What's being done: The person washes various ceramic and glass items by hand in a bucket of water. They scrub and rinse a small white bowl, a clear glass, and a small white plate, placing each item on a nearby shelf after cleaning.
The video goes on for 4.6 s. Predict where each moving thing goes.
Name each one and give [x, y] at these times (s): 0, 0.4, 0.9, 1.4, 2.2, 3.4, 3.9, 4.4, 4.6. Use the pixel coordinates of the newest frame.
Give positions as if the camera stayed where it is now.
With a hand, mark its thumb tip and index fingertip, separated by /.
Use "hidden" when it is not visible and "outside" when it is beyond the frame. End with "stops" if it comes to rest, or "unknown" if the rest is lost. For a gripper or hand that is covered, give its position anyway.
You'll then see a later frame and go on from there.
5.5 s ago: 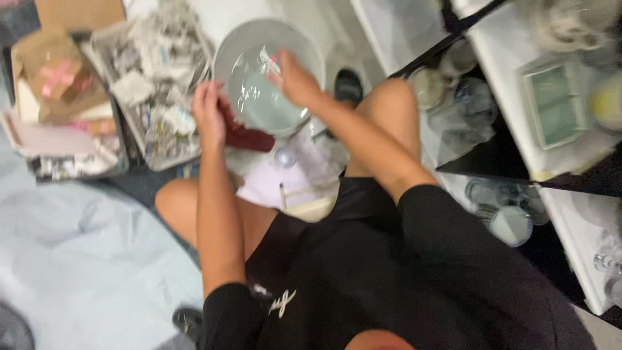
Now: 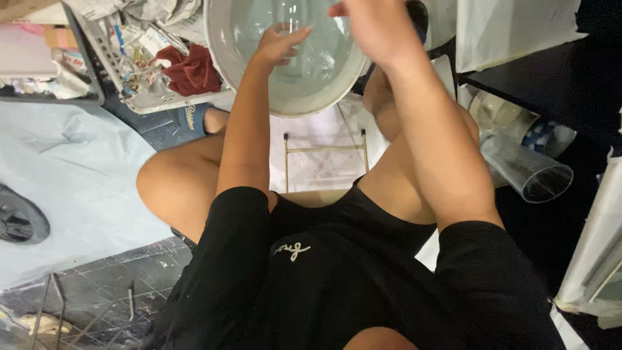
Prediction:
tall clear glass: [289, 24] [284, 39] [274, 28] [272, 24] [282, 53] [290, 33] [300, 37] [299, 57] [295, 57]
left hand: [306, 28]/[289, 26] [285, 2]/[266, 5] [297, 27]/[255, 15] [301, 50]/[265, 15] [304, 75]/[267, 30] [310, 59]/[261, 9] [312, 55]/[287, 24] [290, 26]/[309, 29] [274, 10]/[300, 11]

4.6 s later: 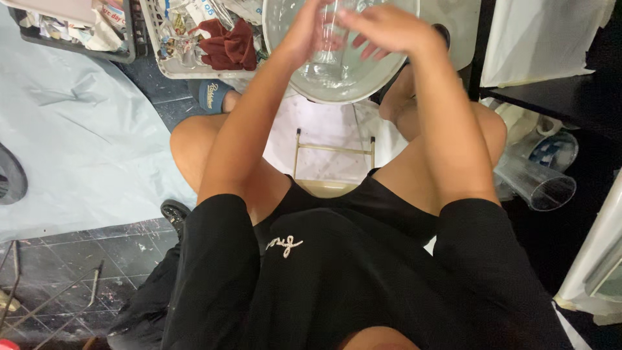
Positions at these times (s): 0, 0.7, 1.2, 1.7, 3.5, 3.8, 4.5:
tall clear glass: [328, 41] [363, 40] [352, 52] [345, 48] hidden outside outside
left hand: outside/[336, 6] [336, 34]/[325, 20] [322, 24]/[317, 24] [321, 34]/[315, 15] [320, 44]/[311, 26] [305, 60]/[296, 39] [280, 50]/[277, 43]
right hand: [343, 18]/[350, 21] [354, 52]/[376, 13] [339, 63]/[355, 46] [337, 70]/[357, 36] unknown

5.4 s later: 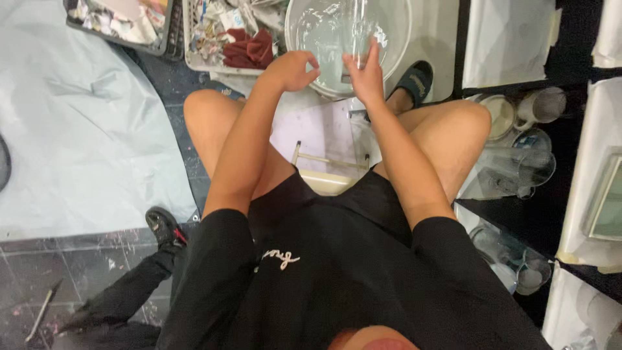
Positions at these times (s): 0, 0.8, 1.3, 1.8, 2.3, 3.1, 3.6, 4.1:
dark red cloth: [248, 49] [248, 49] [248, 49] [248, 49] [248, 49] [244, 69] [295, 36] outside
tall clear glass: [357, 37] [356, 40] [328, 51] [322, 51] [342, 58] [362, 43] [358, 41] [376, 35]
left hand: [316, 75]/[313, 69] [329, 57]/[326, 52] [330, 40]/[324, 41] [335, 66]/[317, 54] [350, 81]/[332, 60] [356, 73]/[338, 46] [349, 78]/[341, 29] [368, 76]/[363, 17]
right hand: [346, 56]/[364, 42] [349, 57]/[365, 41] [362, 47]/[353, 35] [379, 47]/[372, 42] [265, 57]/[272, 56] [244, 72]/[251, 72] unknown

